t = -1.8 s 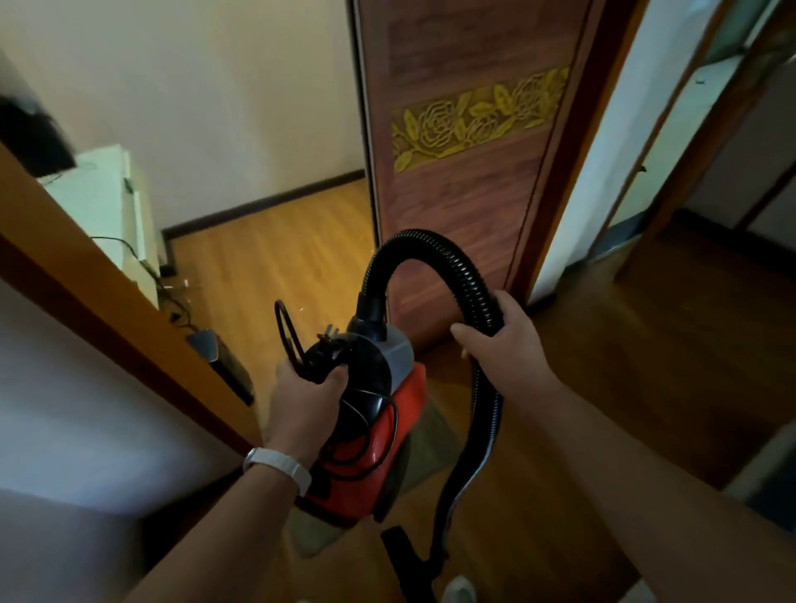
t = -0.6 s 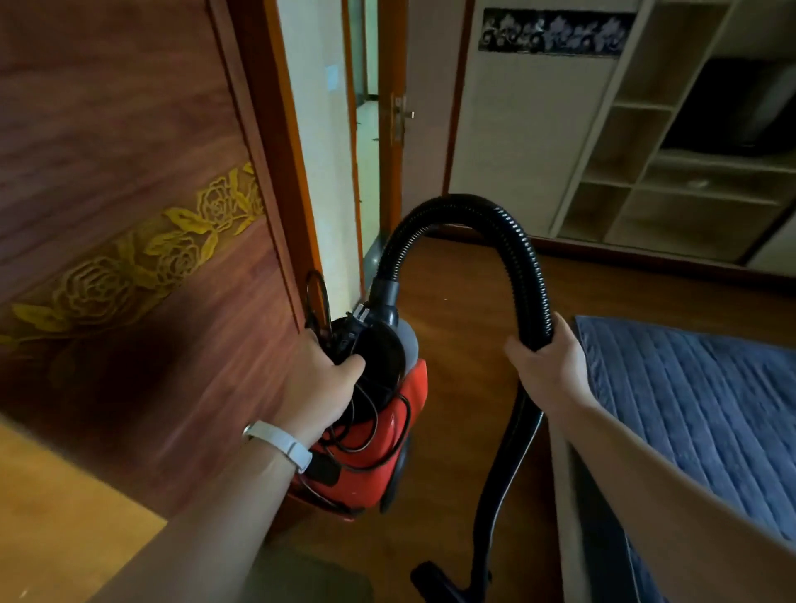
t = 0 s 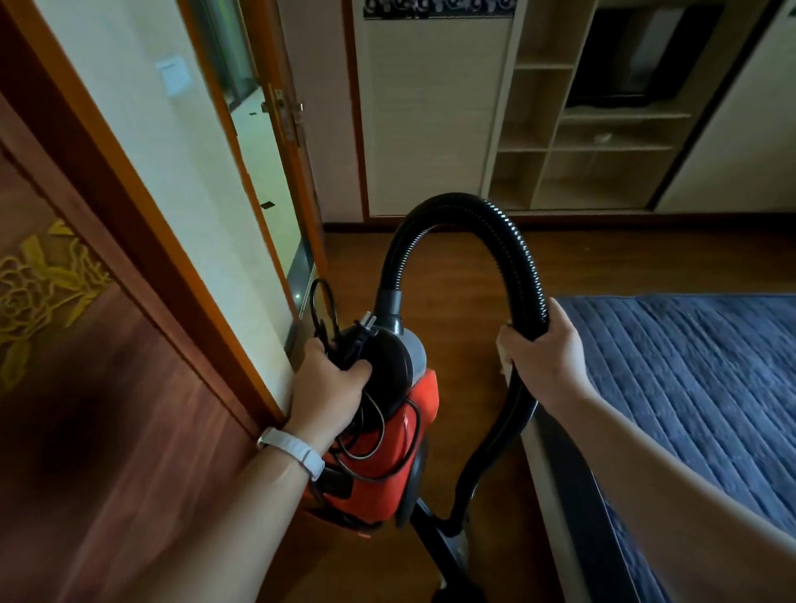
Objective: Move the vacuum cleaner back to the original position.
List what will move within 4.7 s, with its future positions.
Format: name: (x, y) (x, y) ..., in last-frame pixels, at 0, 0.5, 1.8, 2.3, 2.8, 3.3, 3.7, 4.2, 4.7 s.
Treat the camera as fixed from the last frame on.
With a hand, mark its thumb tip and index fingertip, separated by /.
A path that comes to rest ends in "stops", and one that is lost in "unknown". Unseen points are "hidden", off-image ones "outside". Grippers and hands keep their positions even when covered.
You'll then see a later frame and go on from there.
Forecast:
red and black vacuum cleaner with hose: (379, 420) (429, 270) (446, 145) (488, 116) (515, 105) (548, 94) (585, 92) (616, 85) (644, 76)
left hand: (362, 359)/(343, 350) (410, 239)/(400, 230) (445, 129)/(440, 125) (488, 103)/(484, 98) (521, 94)/(519, 92) (558, 87)/(558, 84) (595, 84)/(595, 82) (626, 79)/(625, 77) (656, 72)/(658, 70)
right hand: (505, 335)/(518, 323) (519, 231)/(529, 220) (511, 128)/(516, 124) (550, 102)/(555, 101) (572, 92)/(577, 89) (602, 85)/(607, 84) (641, 84)/(646, 81) (669, 77)/(675, 74) (693, 69)/(698, 63)

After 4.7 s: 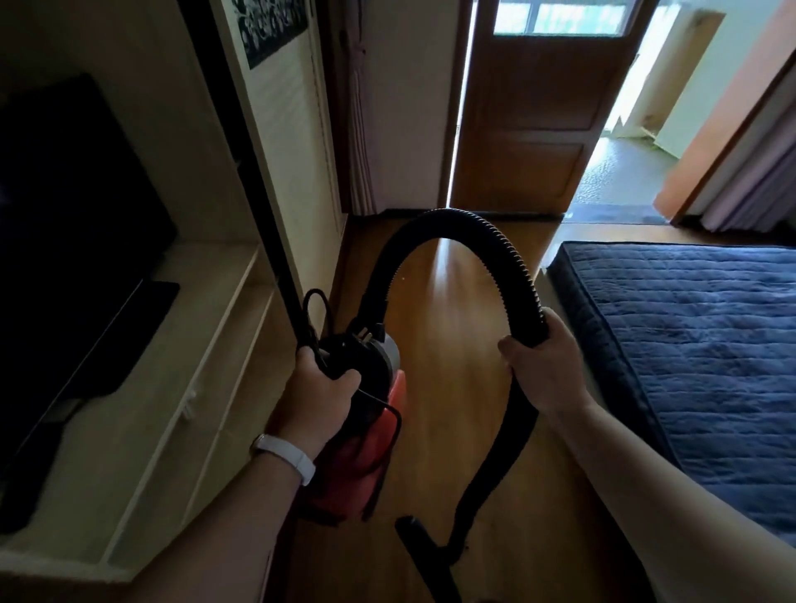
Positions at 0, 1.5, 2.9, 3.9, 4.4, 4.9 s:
red and black vacuum cleaner with hose: (362, 423) (465, 177) (521, 108) (534, 89) (585, 82) (626, 82)
left hand: (349, 373)/(337, 360) (460, 158)/(453, 153) (519, 95)/(514, 92) (540, 81)/(538, 78) (591, 73)/(589, 70) (634, 76)/(631, 74)
right hand: (503, 343)/(518, 333) (536, 148)/(543, 145) (575, 91)/(581, 89) (587, 79)/(592, 79) (636, 77)/(640, 77) (678, 75)/(682, 73)

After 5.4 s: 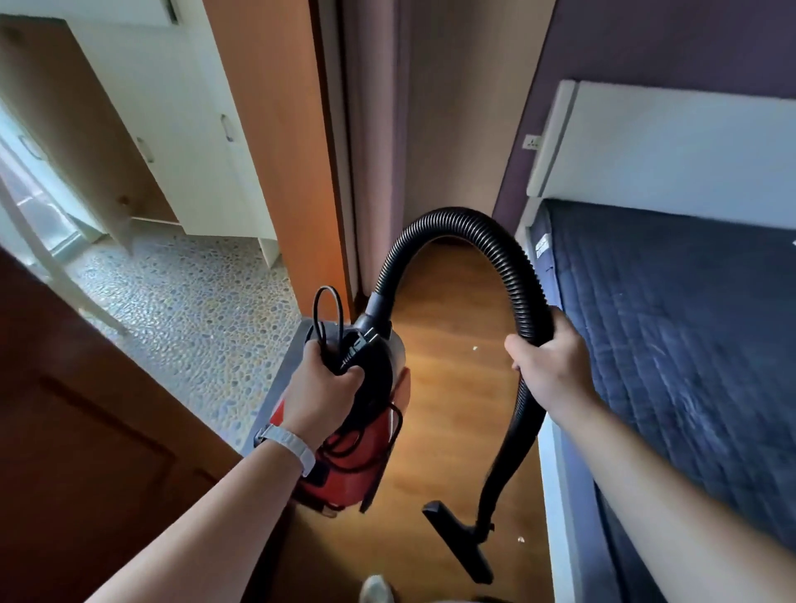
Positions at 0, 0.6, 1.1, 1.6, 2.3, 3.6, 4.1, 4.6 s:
red and black vacuum cleaner with hose: (362, 416) (418, 301) (455, 224) (444, 172) (455, 137) (467, 167) (468, 208) (469, 230)
left hand: (354, 369)/(340, 356) (411, 272)/(401, 266) (443, 200)/(435, 195) (443, 158)/(437, 153) (455, 127)/(448, 123) (464, 172)/(459, 169) (464, 216)/(460, 211) (466, 239)/(462, 237)
right hand: (510, 341)/(521, 336) (525, 251)/(531, 244) (540, 188)/(547, 183) (517, 145)/(523, 141) (514, 116)/(518, 112) (506, 154)/(509, 152) (506, 196)/(507, 191) (503, 219)/(506, 213)

